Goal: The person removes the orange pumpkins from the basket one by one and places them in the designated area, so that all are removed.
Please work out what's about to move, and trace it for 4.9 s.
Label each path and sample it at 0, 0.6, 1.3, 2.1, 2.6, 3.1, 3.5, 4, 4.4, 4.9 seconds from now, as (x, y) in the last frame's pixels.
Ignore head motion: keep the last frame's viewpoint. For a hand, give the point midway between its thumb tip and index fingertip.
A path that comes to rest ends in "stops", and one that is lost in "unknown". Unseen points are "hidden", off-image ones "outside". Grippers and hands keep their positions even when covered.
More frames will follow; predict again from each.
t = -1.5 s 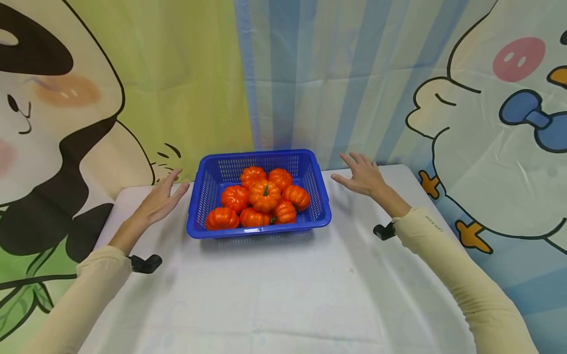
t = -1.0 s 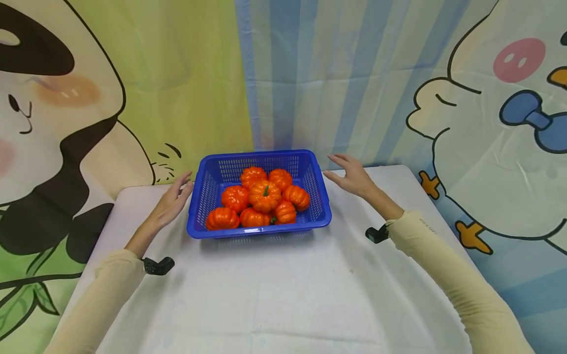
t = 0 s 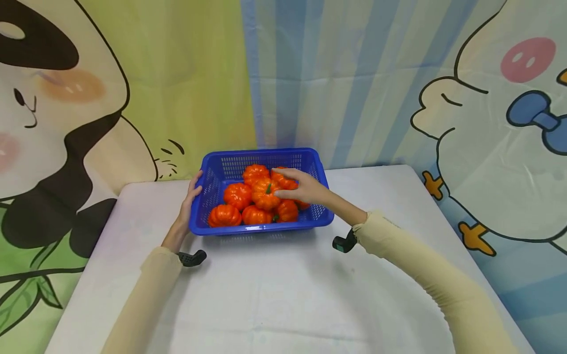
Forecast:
small orange pumpkin: (267, 194) (267, 194) (266, 193) (297, 185) (329, 189) (351, 182) (348, 178) stops
right hand: (271, 181) (262, 189) (259, 193) (292, 179) (329, 181) (353, 176) (347, 173) (345, 169) (344, 172) (350, 171)

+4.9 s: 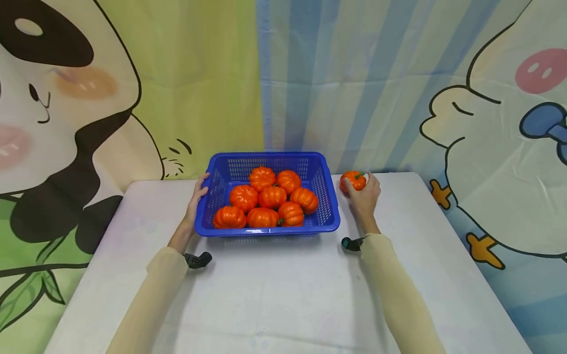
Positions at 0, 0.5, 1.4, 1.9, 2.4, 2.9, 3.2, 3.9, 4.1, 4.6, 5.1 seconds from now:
small orange pumpkin: (244, 198) (244, 198) (244, 198) (244, 198) (244, 198) (240, 198) (240, 198) (240, 197) (241, 196) (258, 178) (304, 185)
right hand: (357, 176) (353, 182) (287, 215) (238, 217) (225, 195) (226, 197) (225, 197) (226, 197) (225, 190) (250, 168) (302, 172)

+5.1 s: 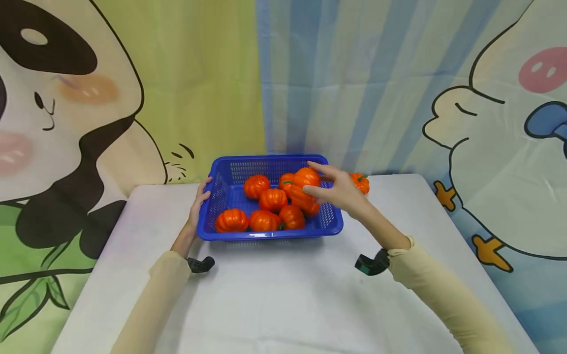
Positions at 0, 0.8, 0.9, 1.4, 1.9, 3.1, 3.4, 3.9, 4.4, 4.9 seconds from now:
small orange pumpkin: (306, 188) (376, 197) (380, 194) (386, 194) (390, 193) (388, 187) (385, 183) stops
right hand: (304, 175) (382, 188) (385, 185) (391, 185) (396, 189) (390, 187) (386, 183) (385, 183) (386, 182) (345, 208)

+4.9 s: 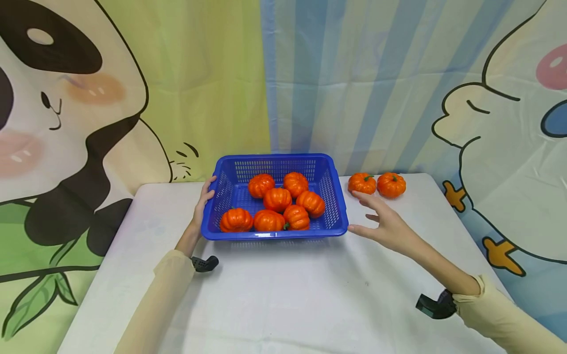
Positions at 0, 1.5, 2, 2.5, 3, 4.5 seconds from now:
small orange pumpkin: (237, 220) (237, 220) (237, 220) (236, 223) (235, 222) (357, 229)
right hand: (350, 209) (231, 215) (224, 208) (223, 212) (225, 214) (355, 219)

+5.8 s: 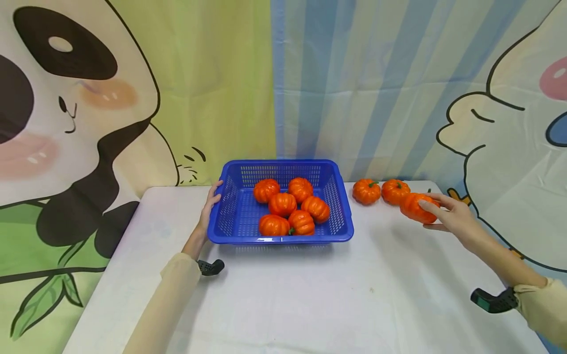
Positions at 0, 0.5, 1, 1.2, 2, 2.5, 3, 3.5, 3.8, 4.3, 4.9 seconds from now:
small orange pumpkin: (420, 207) (432, 206) (438, 198) (439, 197) (426, 190) stops
right hand: (420, 200) (435, 197) (440, 192) (442, 193) (430, 191) (438, 185) (398, 191) (367, 210) (351, 212) (286, 205) (271, 198)

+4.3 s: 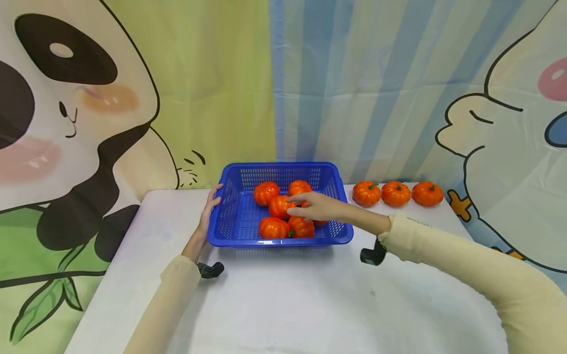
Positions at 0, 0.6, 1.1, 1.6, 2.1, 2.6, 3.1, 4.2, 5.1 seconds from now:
small orange pumpkin: (282, 206) (281, 208) (282, 208) (281, 197) (318, 195) (369, 198) (380, 209) (375, 213) (371, 220)
right hand: (286, 208) (271, 200) (271, 203) (273, 189) (316, 186) (374, 192) (385, 208) (376, 214) (376, 219)

